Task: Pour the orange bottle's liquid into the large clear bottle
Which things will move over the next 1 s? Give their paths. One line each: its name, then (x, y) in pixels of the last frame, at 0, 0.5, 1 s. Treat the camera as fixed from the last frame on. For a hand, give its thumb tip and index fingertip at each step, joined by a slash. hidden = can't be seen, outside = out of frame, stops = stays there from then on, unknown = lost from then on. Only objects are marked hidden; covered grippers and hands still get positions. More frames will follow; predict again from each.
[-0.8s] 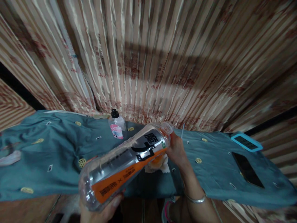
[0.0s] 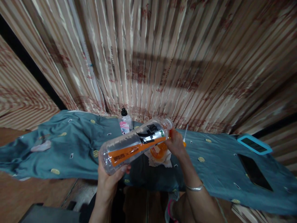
left hand: (128, 161)/(113, 148) (131, 167)/(116, 153) (133, 167)/(117, 154)

